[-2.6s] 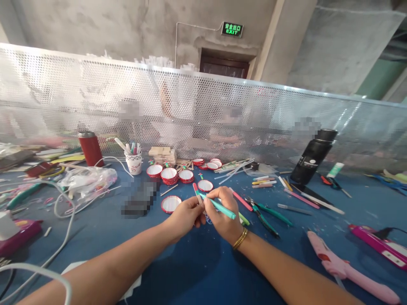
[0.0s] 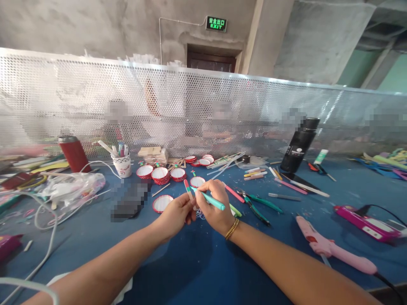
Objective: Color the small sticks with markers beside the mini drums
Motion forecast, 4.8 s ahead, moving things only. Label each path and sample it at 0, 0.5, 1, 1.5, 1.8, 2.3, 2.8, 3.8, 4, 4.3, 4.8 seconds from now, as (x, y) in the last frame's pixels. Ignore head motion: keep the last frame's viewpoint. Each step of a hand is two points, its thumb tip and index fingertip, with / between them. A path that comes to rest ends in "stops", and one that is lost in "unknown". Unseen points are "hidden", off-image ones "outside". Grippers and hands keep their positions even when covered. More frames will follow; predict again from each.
teal marker: (209, 199) (207, 202) (207, 202) (207, 203) (208, 200) (209, 199) (213, 193) (213, 194) (213, 195) (217, 190) (220, 179)
red-tipped wooden craft stick: (189, 193) (191, 194) (190, 194) (190, 194) (188, 193) (189, 193) (192, 193) (191, 199) (190, 196) (200, 196) (201, 202)
left hand: (201, 198)/(197, 209) (201, 202)/(199, 210) (199, 200)/(198, 209) (198, 199)/(197, 209) (198, 194)/(199, 204) (200, 200)/(201, 209) (201, 197)/(202, 209) (201, 207)/(203, 219) (199, 201)/(202, 212) (213, 203)/(211, 214) (211, 208)/(212, 219)
right hand: (200, 192)/(200, 195) (198, 195)/(198, 197) (198, 194)/(198, 197) (197, 196)/(198, 199) (199, 194)/(199, 196) (198, 195)/(199, 193) (202, 188)/(204, 194) (202, 189)/(203, 193) (201, 189)/(202, 191) (205, 184)/(205, 184) (209, 174)/(210, 177)

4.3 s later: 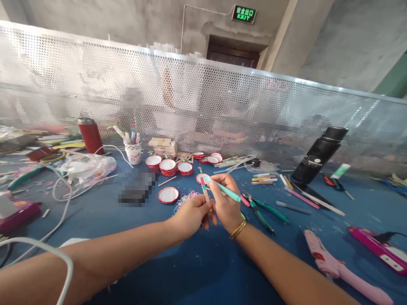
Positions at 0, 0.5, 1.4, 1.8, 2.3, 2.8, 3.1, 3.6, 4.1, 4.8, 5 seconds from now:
teal marker: (224, 189) (228, 178) (230, 202) (228, 206) (228, 207) (226, 209) (225, 208) (227, 207) (225, 208) (226, 207) (228, 207)
left hand: (218, 201)/(214, 212) (215, 206)/(215, 216) (212, 207)/(214, 217) (214, 208)/(212, 219) (214, 204)/(214, 216) (215, 205)/(213, 217) (215, 206)/(213, 217) (213, 203)/(211, 214) stops
right hand: (212, 181)/(212, 182) (217, 172)/(217, 175) (217, 196)/(218, 197) (216, 200)/(217, 201) (216, 202)/(218, 204) (215, 203)/(214, 204) (214, 202)/(214, 204) (216, 200)/(216, 202) (214, 201)/(214, 203) (215, 199)/(215, 202) (217, 199)/(217, 201)

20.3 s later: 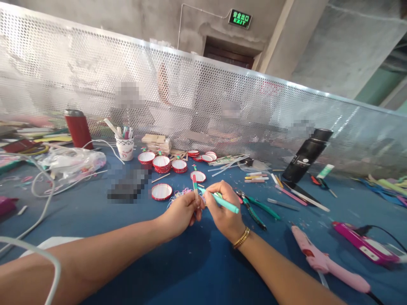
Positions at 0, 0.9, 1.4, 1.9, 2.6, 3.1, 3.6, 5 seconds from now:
red-tipped wooden craft stick: (196, 190) (198, 192) (197, 193) (197, 194) (197, 195) (197, 195) (197, 194) (199, 200)
left hand: (205, 197)/(203, 208) (204, 202)/(203, 211) (202, 203)/(203, 212) (202, 204)/(204, 214) (203, 203)/(204, 214) (202, 202)/(204, 212) (202, 204)/(204, 213) (201, 212)/(204, 220)

